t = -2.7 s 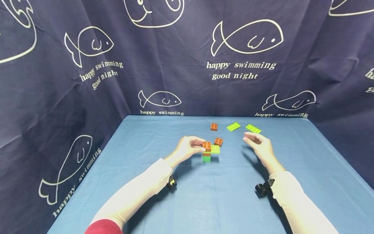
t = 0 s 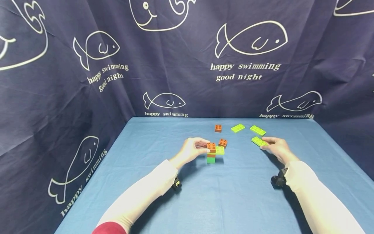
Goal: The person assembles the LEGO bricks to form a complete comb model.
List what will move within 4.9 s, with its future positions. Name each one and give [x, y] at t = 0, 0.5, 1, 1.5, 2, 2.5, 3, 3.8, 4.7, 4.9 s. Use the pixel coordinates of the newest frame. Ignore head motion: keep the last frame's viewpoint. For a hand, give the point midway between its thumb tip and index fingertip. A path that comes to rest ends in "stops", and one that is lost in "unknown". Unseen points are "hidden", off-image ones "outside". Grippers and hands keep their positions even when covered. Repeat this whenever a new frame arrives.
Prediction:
lime green 2x4 LEGO plate: [259, 142] [261, 144] [259, 143] [249, 138] [241, 135] [237, 135] [228, 135] [220, 140] [217, 144] [216, 144]
right hand: [266, 143] [268, 145] [265, 143] [254, 138] [248, 136] [243, 136] [234, 136] [225, 140] [221, 144] [221, 144]

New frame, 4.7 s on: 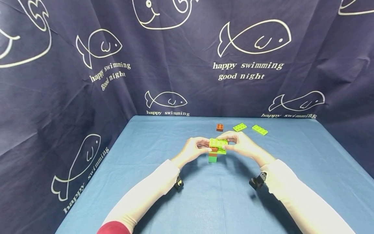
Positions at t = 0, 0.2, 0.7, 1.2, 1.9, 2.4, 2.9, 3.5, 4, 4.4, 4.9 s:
right hand: [223, 143] [223, 144] [223, 144] [223, 144] [223, 144] [223, 145] [222, 145] [223, 145] [223, 144] [227, 141] [231, 133]

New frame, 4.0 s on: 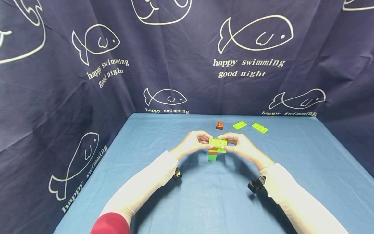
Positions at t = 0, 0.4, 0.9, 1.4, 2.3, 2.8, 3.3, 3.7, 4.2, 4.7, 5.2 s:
orange 2x2 LEGO brick: hidden hidden [224, 138] [224, 138] [225, 138] [224, 138] [225, 138] [225, 139] [226, 138] [228, 136] [226, 130]
right hand: [223, 143] [227, 140] [231, 132] [230, 134] [230, 138] [229, 139] [230, 139] [230, 140] [230, 140] [232, 136] [230, 131]

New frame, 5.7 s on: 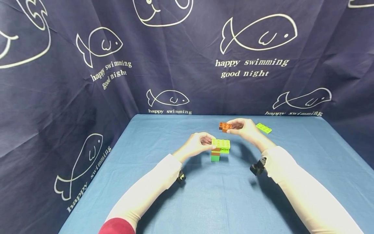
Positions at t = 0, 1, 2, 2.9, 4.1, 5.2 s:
orange 2x2 LEGO brick: [227, 127] [222, 131] [218, 139] stops
right hand: [231, 127] [227, 132] [222, 139] stops

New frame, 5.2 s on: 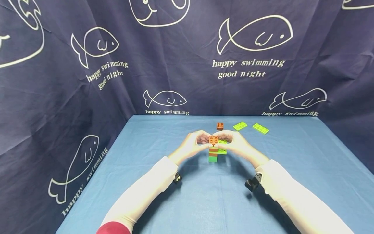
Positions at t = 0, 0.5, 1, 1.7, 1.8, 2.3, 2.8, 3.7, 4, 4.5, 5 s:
right hand: [217, 141] [224, 137] [233, 130] [247, 122] [248, 121] [257, 121] [262, 123] [268, 129] [268, 129] [269, 130] [271, 128]

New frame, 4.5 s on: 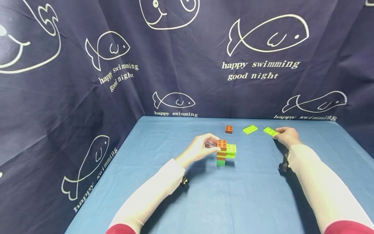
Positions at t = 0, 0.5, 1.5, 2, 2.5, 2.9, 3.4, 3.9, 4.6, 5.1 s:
lime green 2x4 LEGO plate: [271, 132] [274, 131] [263, 124] [257, 123] [249, 125] [241, 130] [233, 139] [228, 142] stops
right hand: [281, 134] [284, 132] [270, 125] [265, 124] [256, 125] [248, 130] [240, 140] [236, 143] stops

